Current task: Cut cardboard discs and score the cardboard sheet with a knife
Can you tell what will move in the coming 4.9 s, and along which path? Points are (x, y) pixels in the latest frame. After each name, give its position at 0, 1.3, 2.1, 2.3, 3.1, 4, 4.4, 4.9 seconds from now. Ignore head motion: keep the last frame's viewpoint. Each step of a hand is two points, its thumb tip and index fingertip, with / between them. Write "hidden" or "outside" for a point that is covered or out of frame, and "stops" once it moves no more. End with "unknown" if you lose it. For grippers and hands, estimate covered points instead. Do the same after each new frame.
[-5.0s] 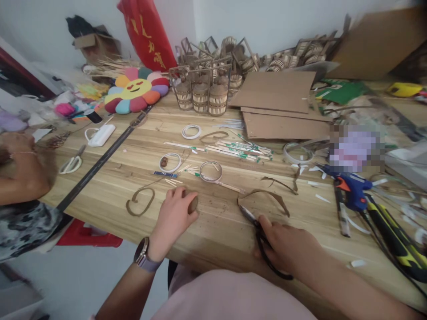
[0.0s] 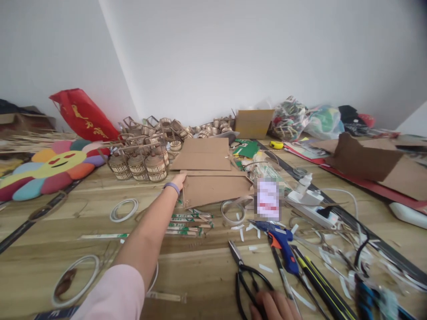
black-handled scissors: hidden (245, 282) (242, 283) (242, 284) (242, 285) outside stops
large cardboard sheet: hidden (210, 192) (205, 197) (204, 197) (202, 199) (198, 242) (193, 261) (199, 250)
narrow cardboard strip: (215, 173) (215, 173) (215, 173) (215, 173) (215, 173) (215, 173) (215, 173) (200, 233)

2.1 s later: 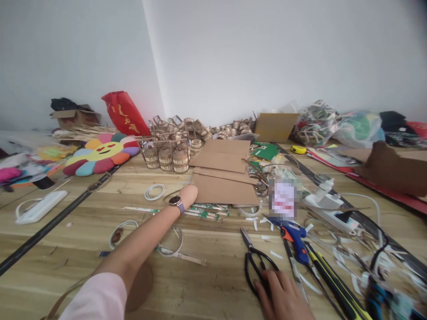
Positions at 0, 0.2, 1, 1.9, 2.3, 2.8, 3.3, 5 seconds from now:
black-handled scissors: (255, 259) (255, 259) (255, 259) (255, 296) (255, 296) (255, 296) (255, 296) hidden
large cardboard sheet: (223, 189) (223, 190) (222, 190) (218, 222) (214, 234) stops
narrow cardboard strip: (224, 175) (224, 175) (224, 175) (224, 175) (224, 175) (220, 216) (228, 223) (240, 225)

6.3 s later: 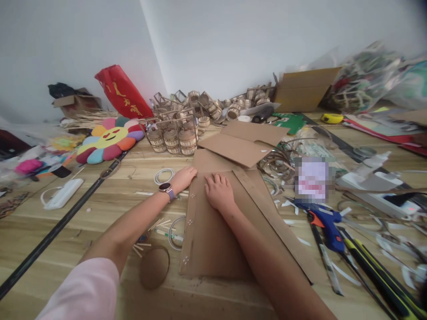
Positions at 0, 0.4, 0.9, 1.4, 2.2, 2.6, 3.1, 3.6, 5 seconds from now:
large cardboard sheet: (234, 222) (234, 223) (233, 222) (233, 223) (231, 213) stops
left hand: (197, 180)/(197, 175) (198, 177)/(198, 173) (202, 177)/(203, 172) (203, 180)/(205, 177) (177, 204)/(166, 207) (195, 243)/(177, 245) (192, 238)/(180, 246) (191, 239)/(184, 241) (194, 233)/(182, 242)

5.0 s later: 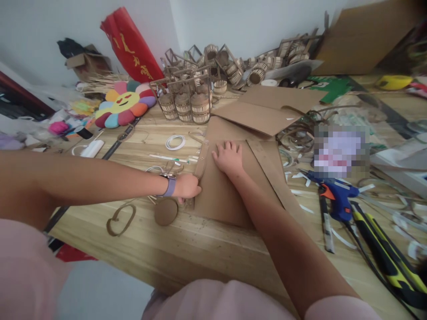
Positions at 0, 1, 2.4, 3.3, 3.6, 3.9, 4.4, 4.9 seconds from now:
large cardboard sheet: (238, 177) (237, 177) (236, 176) (234, 169) stops
left hand: (201, 192)/(190, 199) (193, 205)/(189, 205) (193, 199)/(186, 205) (189, 210)/(189, 212) (185, 213)/(189, 204) (188, 212)/(189, 214) (188, 209)/(189, 215) (186, 209)/(192, 211)
right hand: (214, 151)/(218, 145) (214, 151)/(217, 145) (213, 154)/(215, 147) (190, 209)/(189, 213) (190, 213)/(194, 215) (190, 207)/(190, 210) (190, 204)/(190, 208) (193, 202)/(194, 207)

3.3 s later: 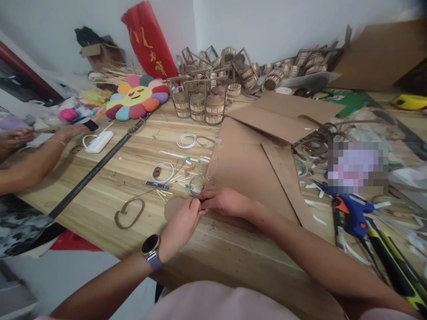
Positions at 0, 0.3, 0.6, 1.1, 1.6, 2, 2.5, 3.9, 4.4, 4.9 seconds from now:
left hand: (199, 210)/(199, 212) (194, 213)/(198, 204) (197, 212)/(198, 213) (197, 208)/(198, 215) (196, 208)/(201, 212) (194, 200)/(197, 209) (198, 212)/(199, 213) (193, 207)/(193, 214) (189, 209)/(190, 211) (192, 207)/(190, 208)
right hand: (201, 209)/(199, 212) (201, 213)/(204, 215) (200, 207)/(200, 210) (201, 204)/(200, 208) (203, 202)/(204, 207) (203, 201)/(202, 205) (199, 207)/(199, 209) (198, 202)/(200, 207) (200, 203)/(197, 205) (199, 200)/(199, 203)

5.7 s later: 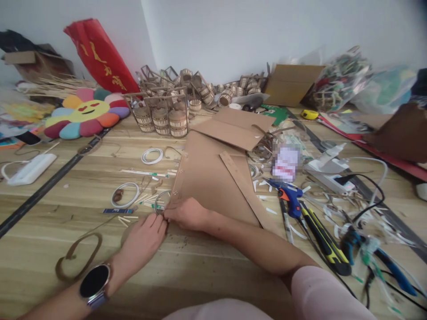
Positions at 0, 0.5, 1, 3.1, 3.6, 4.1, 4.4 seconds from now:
left hand: (156, 227)/(161, 227) (164, 225)/(163, 230) (158, 213)/(151, 223) (175, 199)/(170, 203) (173, 201)/(169, 201) (179, 203)/(173, 203) (174, 199)/(164, 200)
right hand: (171, 217)/(171, 222) (172, 216)/(171, 223) (164, 212)/(162, 218) (174, 201)/(181, 178) (168, 209)/(179, 180) (168, 208)/(178, 181) (167, 212)/(178, 181)

